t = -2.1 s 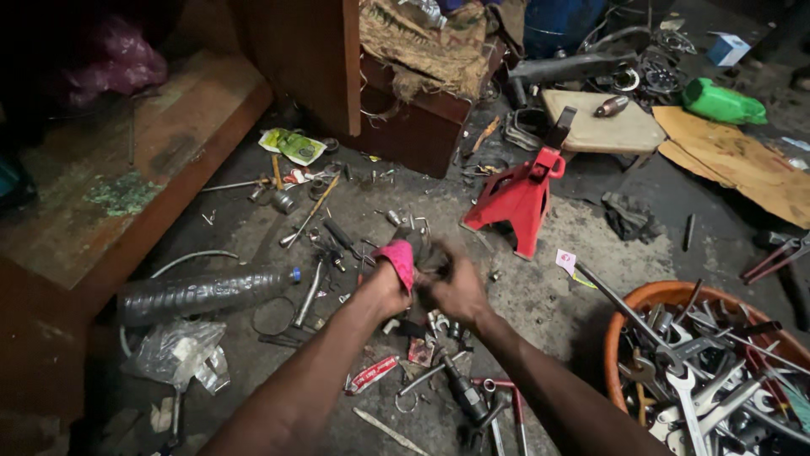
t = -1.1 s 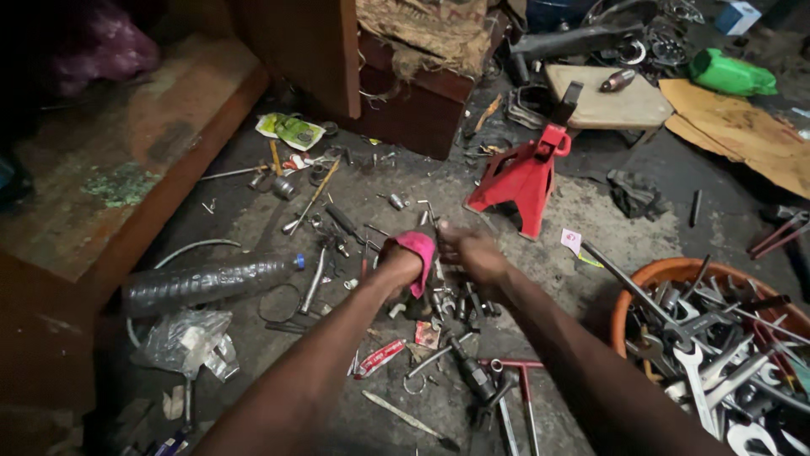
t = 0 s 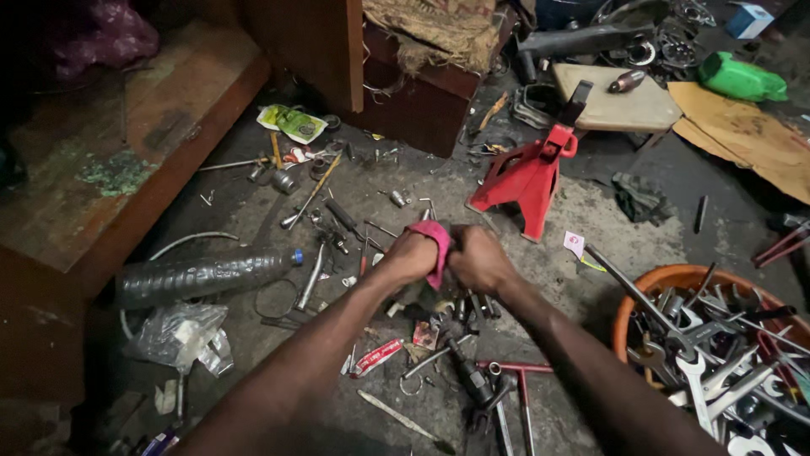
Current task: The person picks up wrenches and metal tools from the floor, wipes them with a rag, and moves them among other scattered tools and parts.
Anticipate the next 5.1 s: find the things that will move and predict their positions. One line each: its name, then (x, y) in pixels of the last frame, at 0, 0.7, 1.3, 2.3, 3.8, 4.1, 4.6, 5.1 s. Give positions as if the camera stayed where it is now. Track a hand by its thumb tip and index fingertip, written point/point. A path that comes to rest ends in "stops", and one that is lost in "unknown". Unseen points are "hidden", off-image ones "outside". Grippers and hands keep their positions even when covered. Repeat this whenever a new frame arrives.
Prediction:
dirty pink patterned rag: (433, 253) (424, 258) (439, 245) (434, 252) (381, 224) (372, 230) (358, 239) (405, 241)
small thin metal tool: hidden (479, 210) (468, 228) (499, 215) hidden hidden hidden hidden
silver open-ended wrench: hidden hidden hidden hidden hidden hidden (463, 289) (406, 221)
left hand: (435, 233)/(436, 247) (431, 224)/(445, 235) (442, 245)/(444, 241) (435, 246)/(440, 247) (367, 193)/(396, 204) (351, 202)/(383, 207) (344, 211)/(372, 214) (403, 229)/(421, 238)
right hand: (454, 256)/(445, 242) (488, 214)/(479, 225) (474, 231)/(467, 244) (497, 226)/(491, 222) (570, 255)/(556, 242) (471, 262)/(481, 248) (460, 247)/(461, 255) (417, 255)/(427, 258)

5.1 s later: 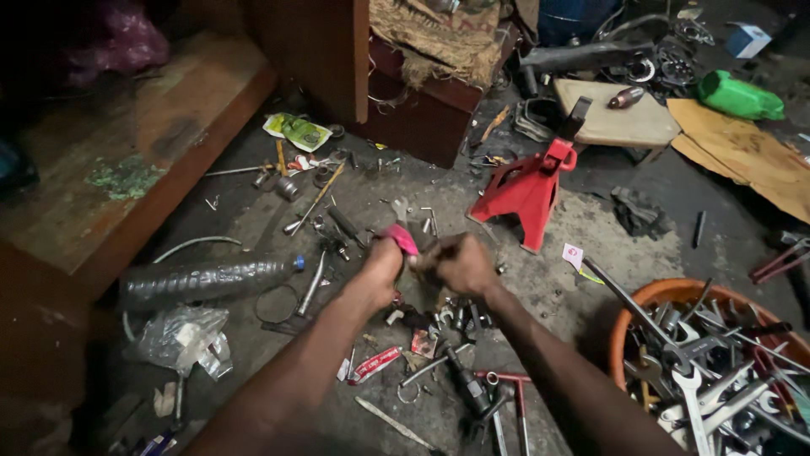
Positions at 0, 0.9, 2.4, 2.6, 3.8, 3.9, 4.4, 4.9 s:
dirty pink patterned rag: (405, 248) (397, 263) (420, 253) (421, 257) (432, 248) (432, 250) (416, 256) (416, 276)
silver open-ended wrench: (406, 228) (413, 255) (453, 216) (456, 219) (452, 218) (449, 218) (445, 217) (440, 215)
left hand: (403, 236)/(420, 245) (396, 238)/(403, 250) (424, 258)/(426, 261) (420, 264)/(427, 262) (430, 269)/(430, 273) (432, 269)/(430, 274) (416, 261)/(421, 255) (404, 265)/(407, 265)
right hand: (416, 262)/(426, 265) (440, 251)/(434, 255) (436, 236)/(427, 235) (438, 239)/(430, 243) (455, 214)/(461, 211) (449, 220)/(469, 208) (429, 270)/(430, 268) (442, 258)/(444, 266)

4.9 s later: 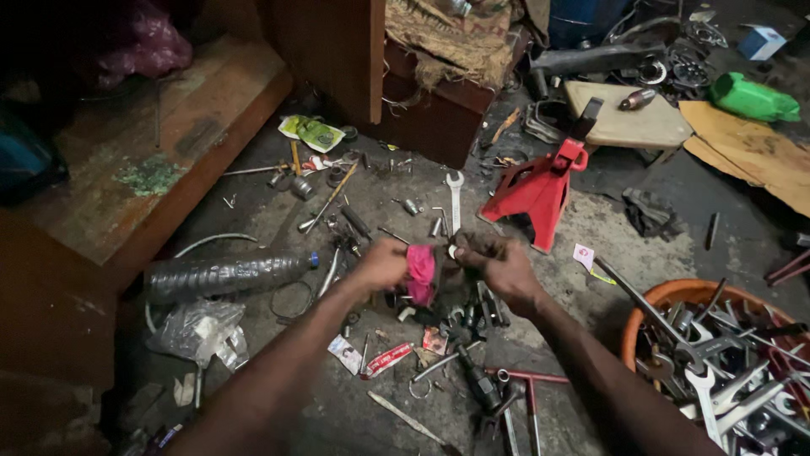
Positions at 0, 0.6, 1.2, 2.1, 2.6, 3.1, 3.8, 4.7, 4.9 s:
dirty pink patterned rag: (432, 272) (435, 263) (438, 246) (437, 243) (426, 263) (428, 261) (492, 245) (438, 253) (445, 253)
silver open-ended wrench: (456, 213) (428, 212) (399, 211) hidden hidden hidden (387, 224) (445, 254) (458, 261)
left hand: (420, 262)/(423, 262) (437, 220)/(441, 227) (423, 218)/(424, 227) (406, 228)/(423, 230) (411, 234)/(430, 235) (426, 234)/(442, 237) (395, 229)/(403, 237) (450, 271)/(454, 273) (452, 278)/(448, 288)
right hand: (458, 255)/(459, 263) (444, 237)/(441, 234) (457, 226)/(450, 238) (458, 241)/(454, 236) (446, 264)/(437, 245) (433, 256)/(438, 242) (523, 230)/(508, 233) (465, 237)/(464, 252) (475, 238)/(468, 246)

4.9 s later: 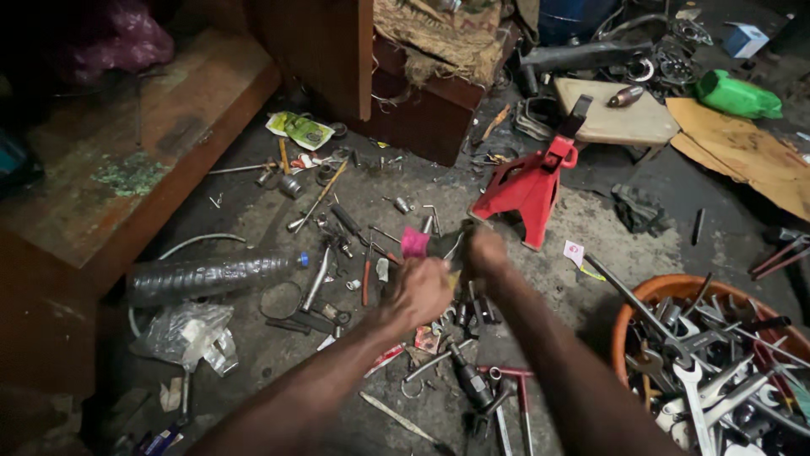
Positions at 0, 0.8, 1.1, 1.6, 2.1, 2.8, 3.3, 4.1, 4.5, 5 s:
dirty pink patterned rag: (435, 248) (476, 265) (454, 272) (464, 257) (458, 253) (469, 256) (469, 293) (455, 316) (436, 261) (359, 248)
silver open-ended wrench: (449, 256) (435, 271) (426, 262) (434, 258) (438, 262) (454, 264) (439, 270) (504, 247) hidden hidden
left hand: (443, 273)/(439, 284) (422, 286)/(416, 281) (427, 270)/(419, 274) (417, 272)/(413, 271) (429, 268)/(429, 288) (451, 265)/(453, 281) (432, 267)/(416, 281) (526, 246)/(506, 247) (419, 236)/(419, 239) (401, 267)/(404, 240)
right hand: (466, 233)/(459, 240) (487, 233)/(476, 230) (454, 255)/(449, 254) (488, 224)/(481, 228) (457, 256)/(459, 237) (462, 244)/(462, 237) (480, 244)/(474, 265) (464, 273)/(452, 288) (463, 228)/(461, 245) (482, 268)/(480, 269)

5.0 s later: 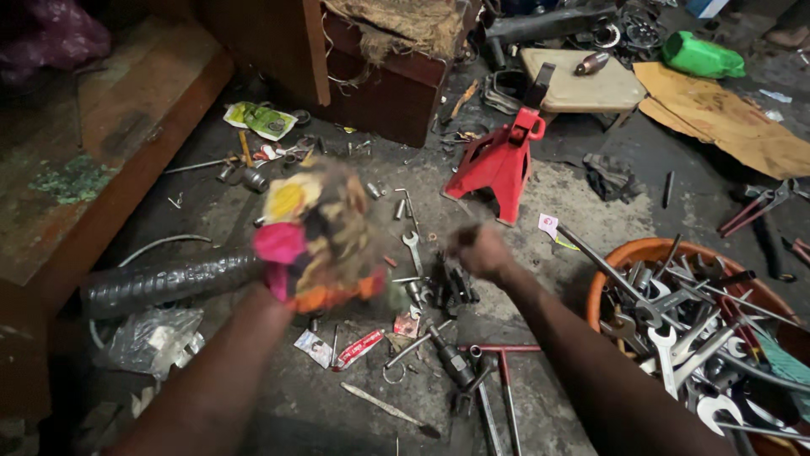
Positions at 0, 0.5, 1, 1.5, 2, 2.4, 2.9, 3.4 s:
dirty pink patterned rag: (319, 238) (331, 271) (341, 278) (356, 279) (366, 280) (358, 270) (357, 274) (351, 264)
dark metal hex key: hidden hidden (465, 262) (448, 255) (393, 248) (390, 242) (386, 235) (382, 229)
left hand: (364, 256)/(365, 228) (362, 262)/(366, 251) (377, 271)/(378, 267) (389, 273)/(397, 271) (409, 273)/(411, 272) (391, 261)/(377, 252) (389, 259)/(390, 244) (380, 229)/(389, 236)
right hand: (448, 252)/(446, 252) (464, 295)/(454, 269) (462, 282)/(459, 280) (443, 248)/(441, 249) (403, 229)/(389, 232) (392, 262)/(394, 264) (414, 227)/(408, 242) (376, 257)/(383, 259)

